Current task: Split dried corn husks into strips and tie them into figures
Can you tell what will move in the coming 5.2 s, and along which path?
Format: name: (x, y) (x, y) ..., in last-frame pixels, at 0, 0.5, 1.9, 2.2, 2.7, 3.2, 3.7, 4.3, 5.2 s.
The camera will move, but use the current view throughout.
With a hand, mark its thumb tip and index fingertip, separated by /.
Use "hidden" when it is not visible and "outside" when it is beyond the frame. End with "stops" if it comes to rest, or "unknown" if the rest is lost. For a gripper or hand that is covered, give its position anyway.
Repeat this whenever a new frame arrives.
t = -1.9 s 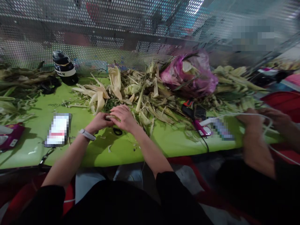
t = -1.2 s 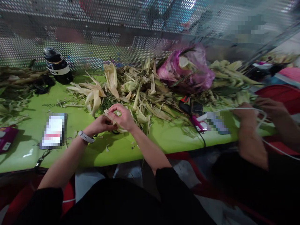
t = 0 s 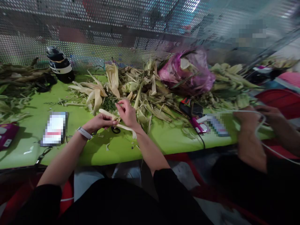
knotted pale corn husk strips: (115, 120) (116, 119) (113, 110) (116, 107) (118, 110) (114, 109) (116, 111) (114, 117) (120, 125)
left hand: (117, 124)/(115, 127) (118, 122)/(115, 125) (111, 109)/(109, 115) (107, 109)/(105, 110) (118, 118)/(116, 114) (111, 110)/(110, 110) (114, 111)/(111, 119) (115, 112)/(113, 120) (124, 130)/(120, 132)
right hand: (116, 106)/(117, 105) (117, 105)/(117, 106) (114, 105)/(114, 109) (118, 104)/(119, 108) (122, 102)/(122, 106) (117, 105)/(117, 108) (119, 103)/(119, 108) (120, 102)/(124, 96) (112, 108)/(111, 109)

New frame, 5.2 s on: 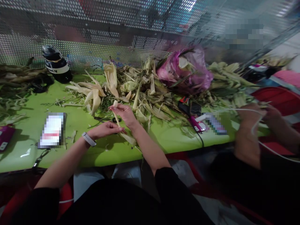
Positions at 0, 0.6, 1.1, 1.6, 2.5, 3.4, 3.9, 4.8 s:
knotted pale corn husk strips: (119, 125) (111, 114) (113, 112) (115, 119) (116, 113) stops
left hand: (123, 130)/(119, 132) (111, 112)/(111, 114) (113, 114)/(113, 115) unknown
right hand: (111, 108)/(110, 110) (113, 114)/(115, 118) (118, 110)/(120, 115) (108, 113)/(111, 115) (117, 102)/(119, 107) (112, 107)/(114, 111) (111, 108)/(113, 111) (113, 111)/(116, 115)

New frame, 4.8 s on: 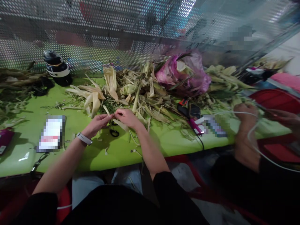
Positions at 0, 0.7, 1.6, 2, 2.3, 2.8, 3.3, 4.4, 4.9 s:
knotted pale corn husk strips: (114, 117) (109, 113) (113, 114) (114, 114) (109, 113) (112, 118) (114, 120) (107, 114) (107, 113)
left hand: (113, 115)/(112, 121) (111, 113)/(107, 117) (113, 115)/(110, 120) (115, 117)/(113, 120) (111, 113)/(108, 118) (117, 122)/(116, 128) (115, 117)/(115, 123) (109, 111)/(108, 115) (109, 112)/(109, 115)
right hand: (112, 114)/(116, 118) (114, 118)/(113, 120) (118, 105)/(119, 110) (117, 106)/(116, 108) (117, 106)/(113, 110) (109, 117)/(109, 118) (116, 107)/(118, 115) (110, 119)/(112, 122) (111, 116)/(113, 119)

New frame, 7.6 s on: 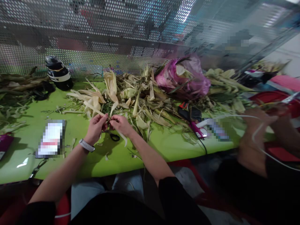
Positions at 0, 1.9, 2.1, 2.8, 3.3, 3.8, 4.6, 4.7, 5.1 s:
knotted pale corn husk strips: (109, 118) (108, 115) (107, 115) (112, 117) (106, 120) (111, 117) (103, 113) (102, 112) (98, 113)
left hand: (109, 115)/(106, 121) (109, 118)/(110, 115) unknown
right hand: (110, 122)/(112, 124) (110, 117)/(109, 119) (111, 118)/(110, 120) (120, 108)/(123, 120) (106, 122)/(104, 123) (114, 115)/(114, 117) (128, 110)/(126, 107) (117, 118)/(115, 114) (105, 124)/(106, 126)

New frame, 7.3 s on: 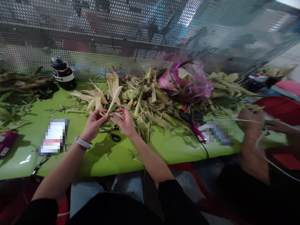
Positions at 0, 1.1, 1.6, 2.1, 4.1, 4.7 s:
knotted pale corn husk strips: (108, 114) (110, 117) (110, 115) (111, 116) (112, 119) (120, 129)
left hand: (109, 115)/(106, 112) (111, 120)/(111, 120) (109, 117)/(105, 115) (110, 118)/(106, 116) (115, 126)/(111, 113) (121, 136)/(122, 136)
right hand: (114, 115)/(116, 112) (116, 115)/(117, 115) (118, 117)/(117, 116) (112, 118)/(113, 118) (112, 120)/(113, 121) (116, 115)/(116, 120)

